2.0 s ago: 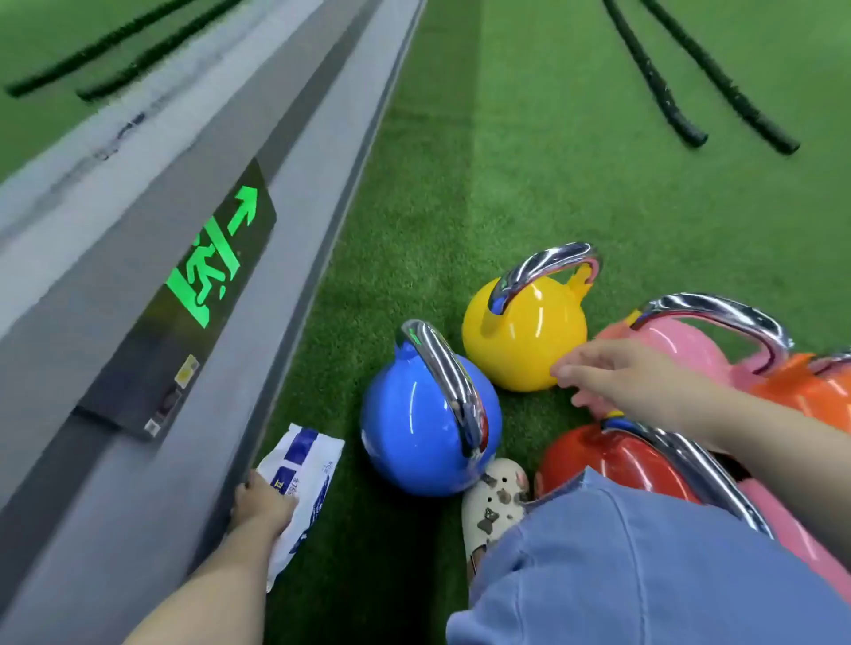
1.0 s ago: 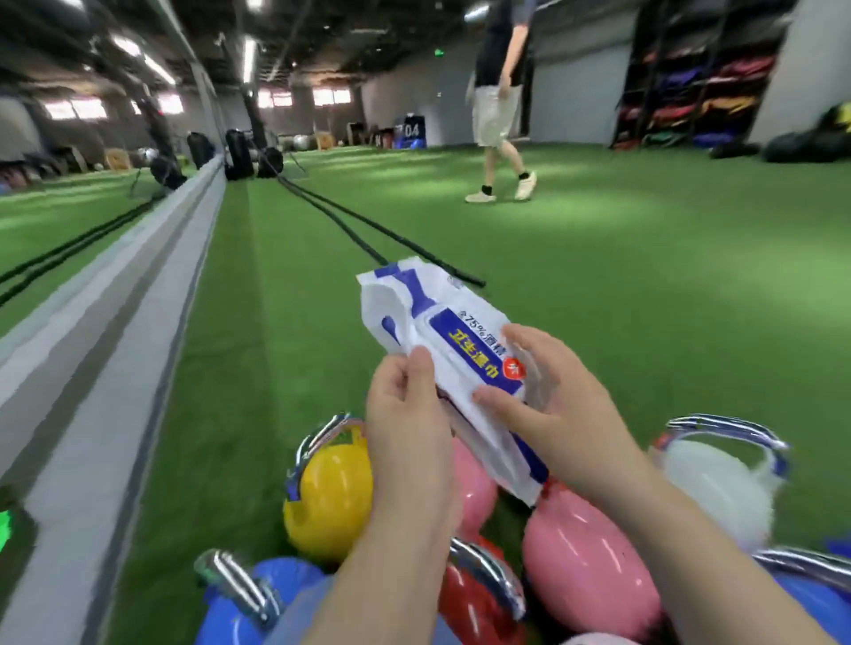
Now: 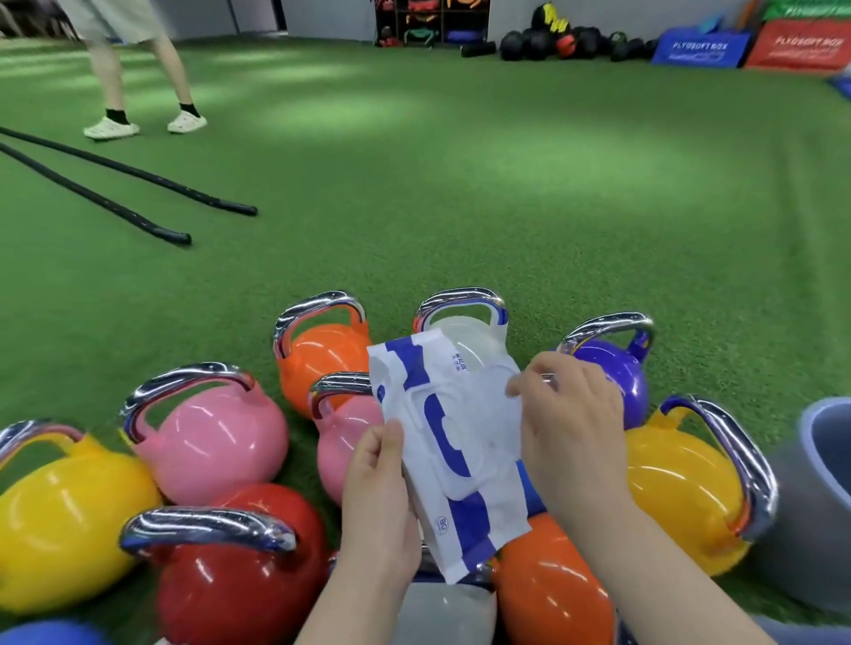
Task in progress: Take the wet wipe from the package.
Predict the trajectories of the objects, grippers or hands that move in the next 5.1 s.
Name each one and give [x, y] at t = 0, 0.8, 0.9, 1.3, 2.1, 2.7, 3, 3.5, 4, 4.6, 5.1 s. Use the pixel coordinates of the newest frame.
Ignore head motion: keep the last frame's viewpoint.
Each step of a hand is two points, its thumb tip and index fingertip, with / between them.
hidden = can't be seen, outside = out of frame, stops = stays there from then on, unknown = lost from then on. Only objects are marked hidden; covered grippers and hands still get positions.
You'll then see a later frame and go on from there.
white and blue wet wipe package: [445, 450] [433, 454] [428, 457] [423, 445] [421, 469] [395, 461] [358, 471] [383, 468] [391, 473] [126, 429] hidden
white wet wipe: hidden hidden hidden hidden hidden [429, 445] [499, 468] [519, 488] [510, 548] [330, 365] outside
left hand: [398, 418]/[418, 437] [406, 426]/[421, 455] [397, 424]/[413, 457] [398, 431]/[409, 467] [445, 444]/[396, 435] [407, 441]/[354, 427] [360, 439]/[313, 434] [378, 435]/[364, 415] [363, 419]/[385, 407] [219, 373]/[216, 356] outside
right hand: [543, 408]/[517, 387] [458, 456]/[464, 471] [455, 440]/[459, 459] [455, 473]/[461, 474] [441, 435]/[445, 452] [455, 443]/[436, 443] [481, 380]/[484, 394] [478, 409]/[455, 418] [428, 456]/[383, 436] [304, 303]/[269, 295] outside

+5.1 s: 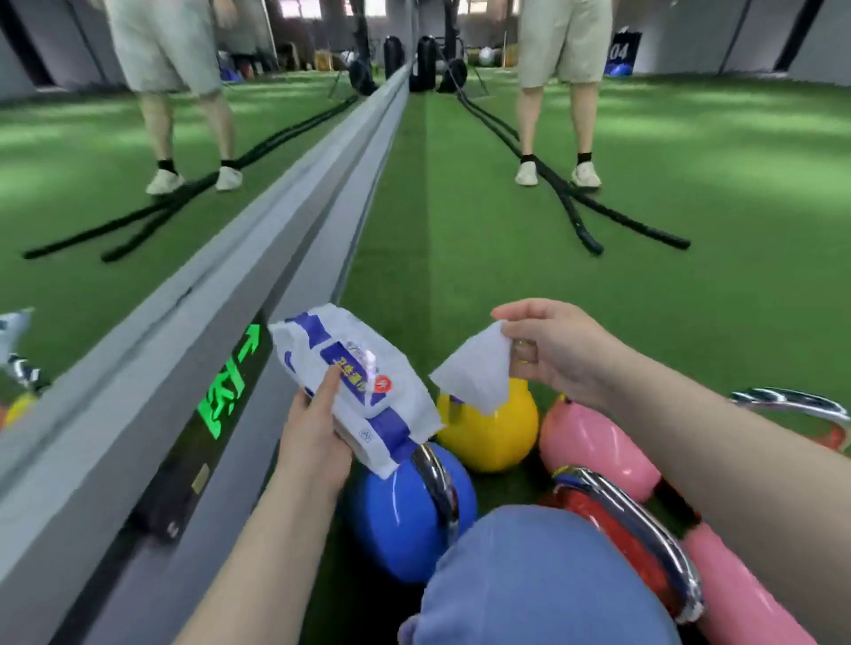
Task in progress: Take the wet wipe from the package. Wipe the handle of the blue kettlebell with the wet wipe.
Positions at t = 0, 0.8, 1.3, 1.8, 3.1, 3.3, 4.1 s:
white and blue wet wipe package: [356, 383] [314, 579] [289, 566] stops
white wet wipe: [476, 370] [419, 457] [438, 439] [474, 429] [486, 404] [482, 403] [549, 445]
left hand: [338, 367]/[339, 356] [299, 573]/[304, 576] [415, 399]/[420, 399] [454, 415]/[466, 419] [450, 404]/[472, 367] [445, 408]/[463, 369] [567, 434]/[549, 430]
right hand: [502, 328]/[492, 318] [434, 426]/[425, 416] [457, 410]/[452, 399] [491, 406]/[486, 400] [521, 394]/[489, 380] [525, 390]/[538, 377] [531, 420]/[544, 402]

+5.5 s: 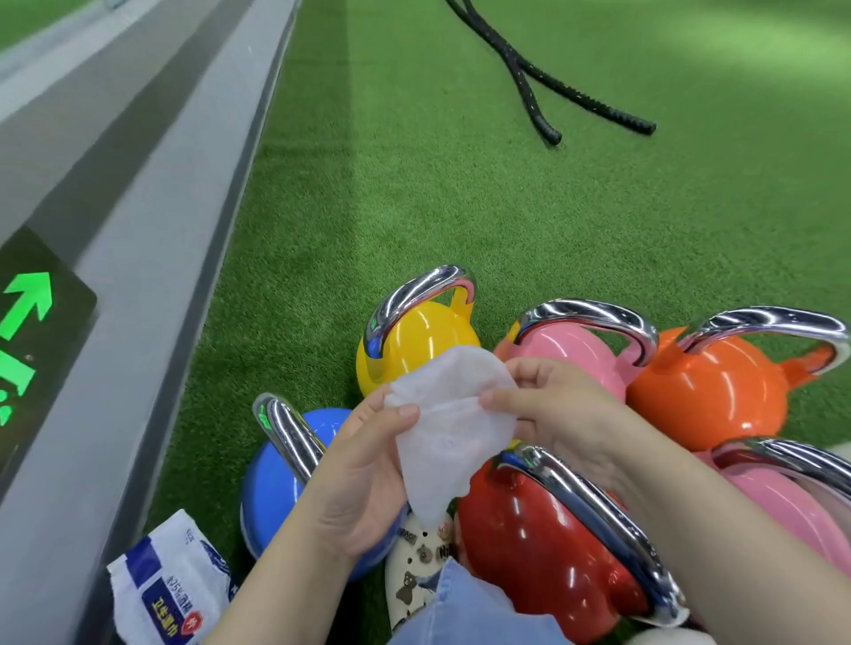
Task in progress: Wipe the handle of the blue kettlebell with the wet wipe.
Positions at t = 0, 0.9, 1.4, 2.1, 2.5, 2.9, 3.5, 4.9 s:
white wet wipe: [449, 426] [411, 399] [362, 366] [324, 512] [331, 510] [341, 507] [360, 523] [354, 541]
left hand: [434, 406]/[455, 379] [363, 375]/[379, 381] [270, 323]/[273, 335] [257, 465]/[243, 502] [274, 497]/[263, 501] [334, 499]/[340, 485] [379, 513]/[360, 502] [386, 577]/[344, 515]
right hand: [476, 396]/[479, 387] [457, 364]/[455, 339] [416, 324]/[417, 300] [351, 482]/[362, 459] [350, 469]/[353, 450] [367, 485]/[348, 475] [416, 536]/[369, 520] [409, 575]/[345, 530]

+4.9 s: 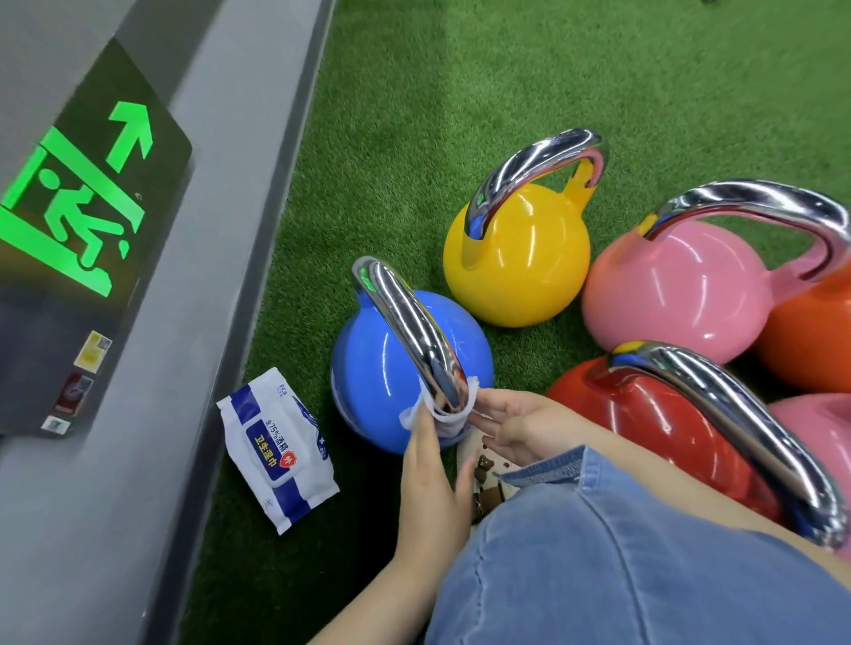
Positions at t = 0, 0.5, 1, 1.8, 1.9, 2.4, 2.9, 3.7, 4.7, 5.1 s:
white wet wipe: [447, 415] [448, 428] [450, 415] [452, 413] [453, 412] [446, 388] [455, 411] [452, 424] [451, 413] [437, 375]
right hand: [504, 454]/[440, 403] [466, 454]/[439, 430] [482, 453]/[445, 416] [482, 427]/[431, 397] [486, 443]/[446, 391] [494, 409]/[455, 362] [497, 431]/[447, 389] [474, 441]/[429, 420] [476, 430]/[434, 382] [436, 365]/[414, 335]

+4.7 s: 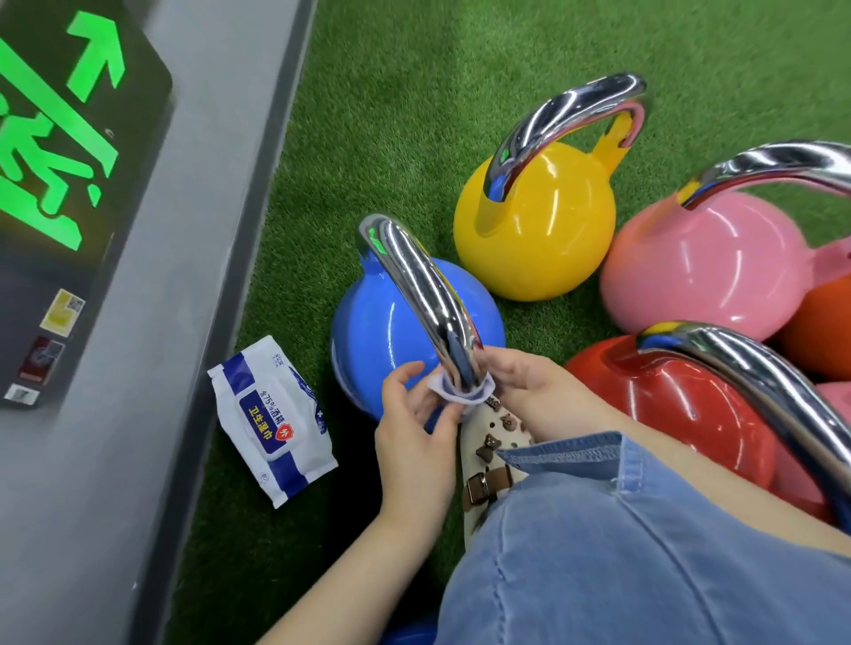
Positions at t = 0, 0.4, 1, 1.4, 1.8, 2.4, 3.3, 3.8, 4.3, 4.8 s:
white wet wipe: [463, 392] [453, 353] [454, 334] [459, 347] [462, 337] [448, 317] [449, 335] [440, 294] [426, 264] [432, 302]
left hand: [460, 402]/[438, 373] [426, 316]/[414, 303] [449, 334]/[442, 320] [440, 310]/[426, 311] [421, 282]/[405, 289] [407, 264]/[410, 248] [421, 358]/[414, 350] [450, 271]/[436, 288] [425, 237]/[406, 256] [477, 261]/[468, 253]
right hand: [489, 411]/[444, 358] [452, 341]/[429, 306] [433, 364]/[453, 307] [469, 363]/[477, 330] [494, 308]/[475, 278] [492, 331]/[496, 329] [483, 346]/[510, 312] [531, 338]/[459, 307] [540, 302]/[497, 267] [546, 338]/[496, 312]

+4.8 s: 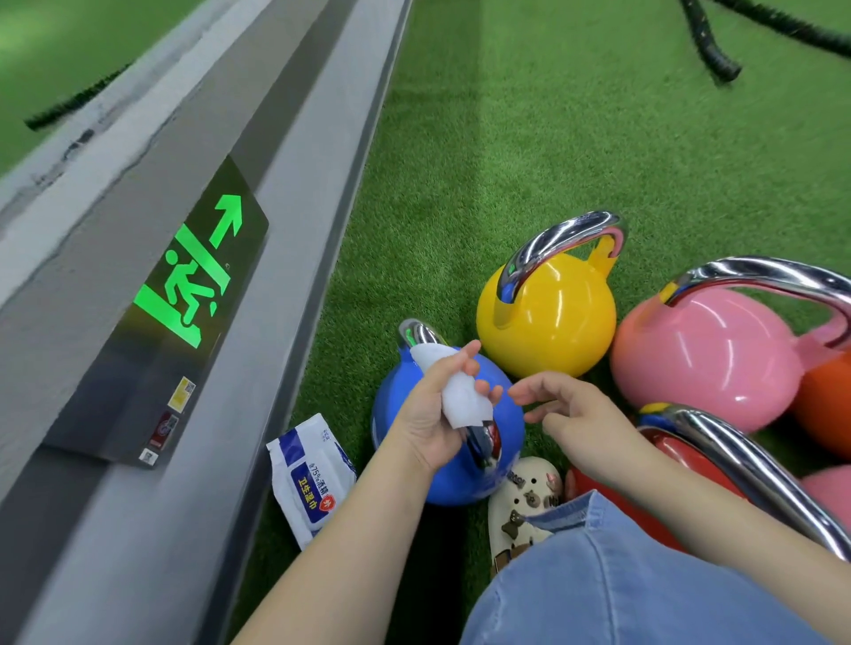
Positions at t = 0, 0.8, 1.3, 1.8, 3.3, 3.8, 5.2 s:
white wet wipe: [456, 387] [432, 336] [457, 382] [476, 400] [413, 355] [407, 359] [396, 358]
left hand: [490, 356]/[483, 349] [429, 298]/[438, 325] [456, 332]/[453, 380] [486, 346]/[480, 365] [397, 308]/[429, 334] [404, 359]/[420, 343] [396, 373]/[401, 368]
right hand: [551, 417]/[507, 396] [531, 422]/[511, 388] [520, 421]/[467, 373] [502, 403]/[465, 366] [493, 402]/[441, 374] [509, 387]/[450, 377] [516, 382]/[459, 377]

